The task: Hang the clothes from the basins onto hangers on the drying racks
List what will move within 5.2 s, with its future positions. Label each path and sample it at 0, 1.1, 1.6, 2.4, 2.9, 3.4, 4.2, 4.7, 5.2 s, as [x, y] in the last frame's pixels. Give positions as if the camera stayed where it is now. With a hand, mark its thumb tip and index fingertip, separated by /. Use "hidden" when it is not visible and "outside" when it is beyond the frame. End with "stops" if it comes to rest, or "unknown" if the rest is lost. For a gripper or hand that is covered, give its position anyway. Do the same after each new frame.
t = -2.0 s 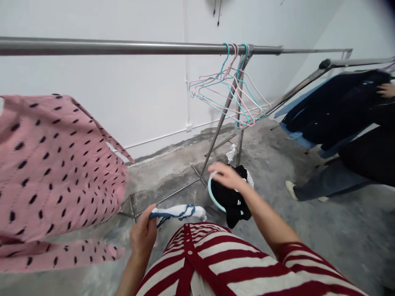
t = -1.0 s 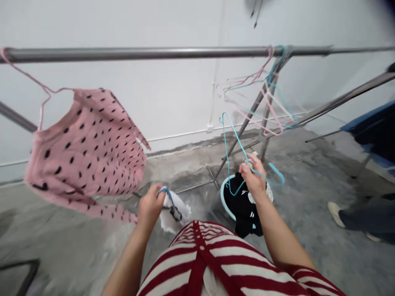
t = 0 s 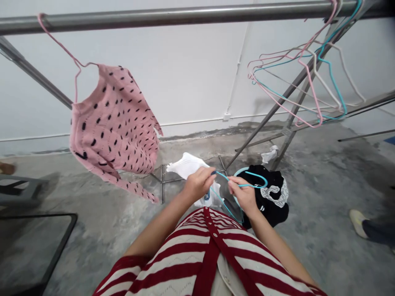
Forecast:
white top with blue trim: [196, 174] [200, 167] [199, 173] [186, 178] [200, 180] [206, 169] [221, 180] [224, 176] [202, 181]
turquoise hanger: [233, 189] [253, 183] [247, 167] [201, 153] [208, 154] [208, 156] [231, 152] [195, 148] [187, 154]
left hand: [207, 172]/[208, 170] [185, 143]/[187, 133] [211, 154]/[207, 153] [173, 158]/[174, 157] [182, 163]/[180, 161] [179, 164]/[182, 164] [166, 164]/[166, 158] [169, 157]/[170, 146] [170, 159]/[172, 158]
right hand: [229, 181]/[225, 179] [259, 174]/[255, 171] [275, 159]/[268, 154] [236, 168]/[235, 167] [248, 167]/[248, 170] [261, 170]/[261, 157] [266, 177]/[265, 175] [232, 172]/[234, 170] [255, 171]/[255, 171]

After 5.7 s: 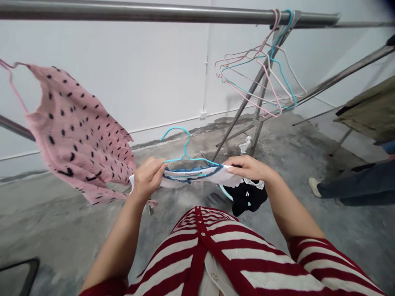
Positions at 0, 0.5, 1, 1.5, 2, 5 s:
white top with blue trim: [191, 176] [198, 167] [159, 128] [124, 135] stops
turquoise hanger: [187, 160] [197, 124] [126, 61] [99, 73] stops
black blouse with white lace collar: [254, 191] [254, 191] [254, 191] [254, 191] [254, 191] [249, 150]
left hand: [165, 165]/[170, 163] [152, 182]/[156, 178] [148, 212]/[152, 209] [131, 224]/[138, 219] [157, 214]/[163, 215] [218, 173]/[208, 154]
right hand: [228, 170]/[224, 170] [222, 155]/[224, 157] [136, 105]/[148, 108] [113, 119]/[124, 125] [194, 211]/[194, 210] [274, 109]/[267, 119]

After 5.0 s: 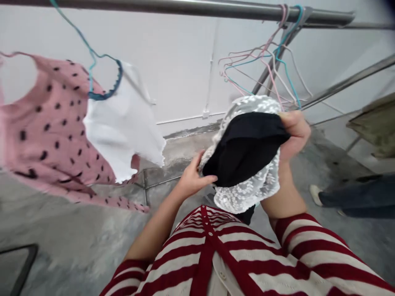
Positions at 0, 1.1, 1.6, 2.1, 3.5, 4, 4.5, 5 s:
black blouse with white lace collar: [246, 155] [183, 181] [190, 183] [197, 197] [188, 201] [187, 201] [188, 200] [184, 202]
white hanger: [267, 76] [267, 76] [267, 76] [267, 76] [267, 76] [267, 76] [265, 76] [267, 91]
pink hanger: [256, 76] [256, 76] [256, 76] [256, 76] [255, 72] [256, 77] [270, 75] [270, 75]
left hand: [213, 176]/[204, 156] [158, 169]/[161, 162] [158, 175]/[158, 163] [183, 189]/[186, 178] [173, 191]/[176, 183] [171, 190]/[173, 182] [170, 190]/[173, 182] [166, 191]/[167, 184]
right hand: [271, 113]/[264, 123] [185, 156]/[172, 155] [218, 171]/[216, 162] unknown

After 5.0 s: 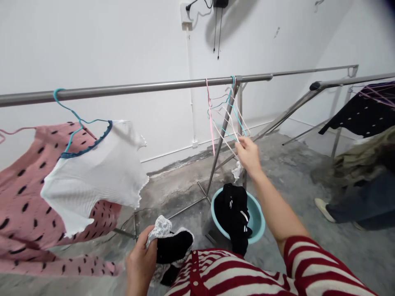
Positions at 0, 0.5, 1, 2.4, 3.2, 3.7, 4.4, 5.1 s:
black blouse with white lace collar: [172, 248] [169, 232] [175, 224] [178, 230] [157, 240] [175, 225] [189, 219] [187, 221]
white hanger: [230, 127] [238, 179] [235, 212] [216, 214] [160, 214] [163, 211] [181, 205] [165, 213]
left hand: [150, 237]/[152, 228] [152, 213]/[152, 209] [161, 199]/[159, 200] [199, 208]/[191, 213] [134, 220]/[132, 228] [138, 220]/[139, 219] [163, 214]/[162, 211] [147, 220]/[151, 217]
right hand: [237, 144]/[235, 141] [259, 216]/[257, 209] [242, 214]/[240, 209] [229, 198]/[220, 195] [188, 209]/[189, 212] [207, 193]/[208, 192] [207, 197]/[207, 196] [228, 202]/[224, 190]

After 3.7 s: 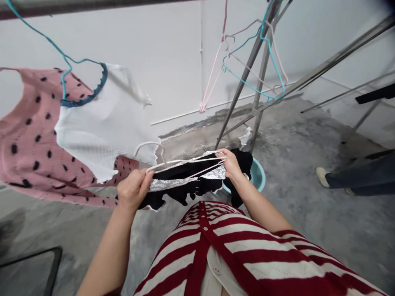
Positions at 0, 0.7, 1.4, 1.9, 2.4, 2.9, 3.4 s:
black blouse with white lace collar: [185, 179] [197, 176] [197, 176] [199, 184] [202, 177] [210, 179] [196, 160]
white hanger: [173, 167] [190, 163] [176, 168] [192, 173] [218, 155] [204, 159] [179, 115]
left hand: [150, 173]/[151, 172] [173, 169]/[172, 167] [158, 173]/[162, 171] [171, 177]/[173, 174] [141, 178]/[144, 177] [185, 172]/[181, 159] [163, 197]/[164, 191]
right hand: [216, 154]/[217, 153] [217, 157]/[216, 156] [239, 161]/[236, 150] [220, 174]/[227, 176] unknown

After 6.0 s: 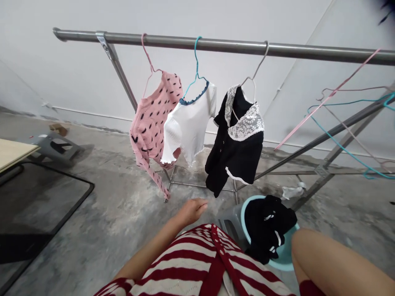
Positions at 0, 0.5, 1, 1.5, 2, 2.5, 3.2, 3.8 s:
black garment with white stripes: [269, 225] [269, 225] [269, 225] [269, 225] [266, 221] [286, 225] outside hidden
left hand: [206, 207]/[209, 208] [207, 207]/[210, 206] [216, 213]/[217, 211] [228, 219]/[227, 217] [225, 228]/[222, 226] [228, 229]/[227, 226] [251, 262]/[251, 245] unknown

